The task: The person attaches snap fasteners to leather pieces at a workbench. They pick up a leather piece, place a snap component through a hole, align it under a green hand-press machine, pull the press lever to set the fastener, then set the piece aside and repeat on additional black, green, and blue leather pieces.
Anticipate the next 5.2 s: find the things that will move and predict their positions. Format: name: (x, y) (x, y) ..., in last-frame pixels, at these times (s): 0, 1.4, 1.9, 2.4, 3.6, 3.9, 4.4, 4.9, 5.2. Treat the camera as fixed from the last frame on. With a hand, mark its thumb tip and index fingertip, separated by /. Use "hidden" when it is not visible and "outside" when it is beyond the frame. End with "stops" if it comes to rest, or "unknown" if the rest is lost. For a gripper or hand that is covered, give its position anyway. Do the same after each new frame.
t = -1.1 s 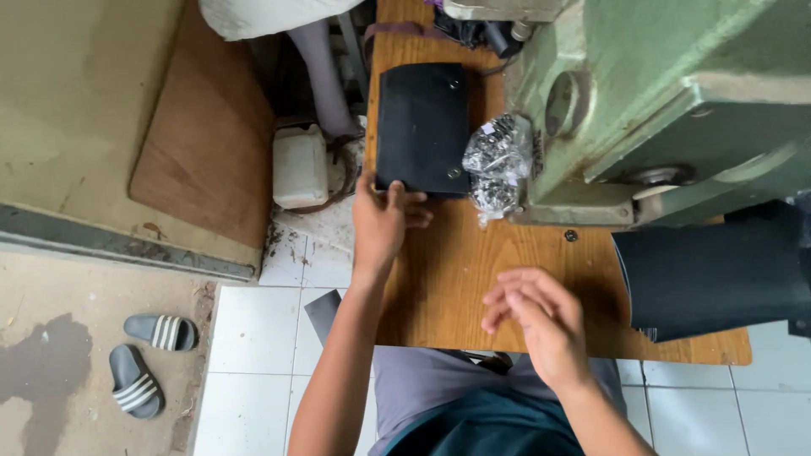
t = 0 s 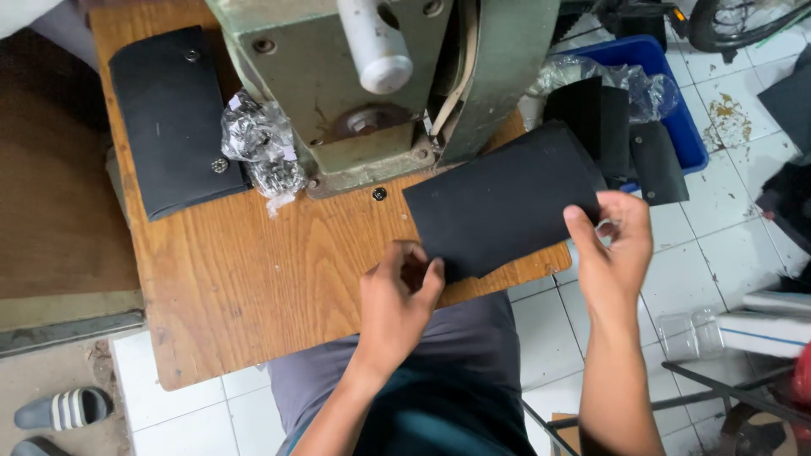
black leather piece with green underside: (503, 205) (253, 323) (250, 320) (250, 320) (289, 313) (284, 331) (279, 380) (278, 382) (287, 376)
small metal snap fastener: (379, 194) (373, 253) (339, 309) (338, 325) (413, 271) (381, 284) (340, 305) (350, 305) (352, 300)
left hand: (437, 267)/(422, 266) (304, 292)/(274, 259) (316, 328)/(324, 316) (314, 345)/(317, 349) (340, 299)/(298, 248) (301, 284)/(298, 277) (276, 325)/(302, 320) (273, 334)/(298, 320) (279, 341)/(293, 319)
right hand: (565, 213)/(590, 196) (358, 266)/(363, 243) (313, 335)/(313, 306) (308, 349)/(310, 334) (402, 283)/(405, 271) (370, 292)/(366, 288) (309, 312)/(307, 314) (322, 307)/(321, 307) (324, 313)/(326, 305)

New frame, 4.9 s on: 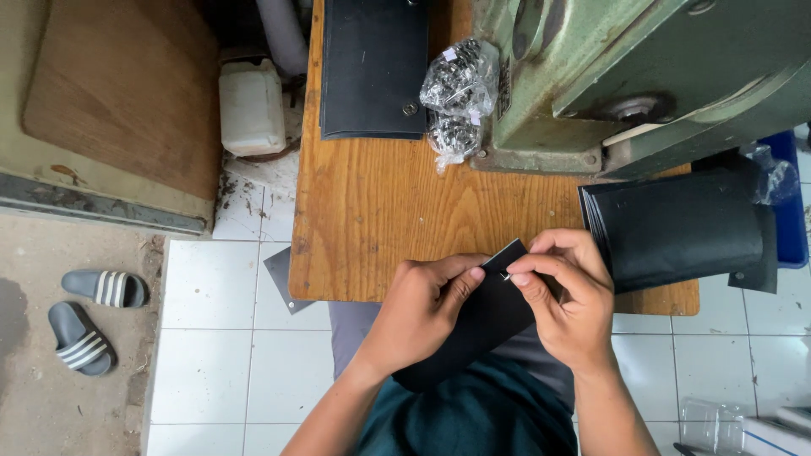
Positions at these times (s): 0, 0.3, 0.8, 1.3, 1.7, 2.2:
black leather piece with green underside: (466, 319) (470, 317) (477, 315) (425, 275) (346, 220) (383, 237)
small metal snap fastener: (506, 276) (507, 272) (498, 270) (439, 277) (393, 283) (338, 290)
left hand: (476, 273)/(493, 270) (479, 281)/(492, 267) (477, 283)/(489, 269) (423, 287)/(428, 299) (333, 274)/(345, 289) (296, 295)/(286, 264)
right hand: (513, 265)/(508, 266) (510, 272)/(515, 265) (507, 272)/(525, 238) (432, 283)/(447, 269) (396, 270)/(388, 284) (341, 310)/(332, 310)

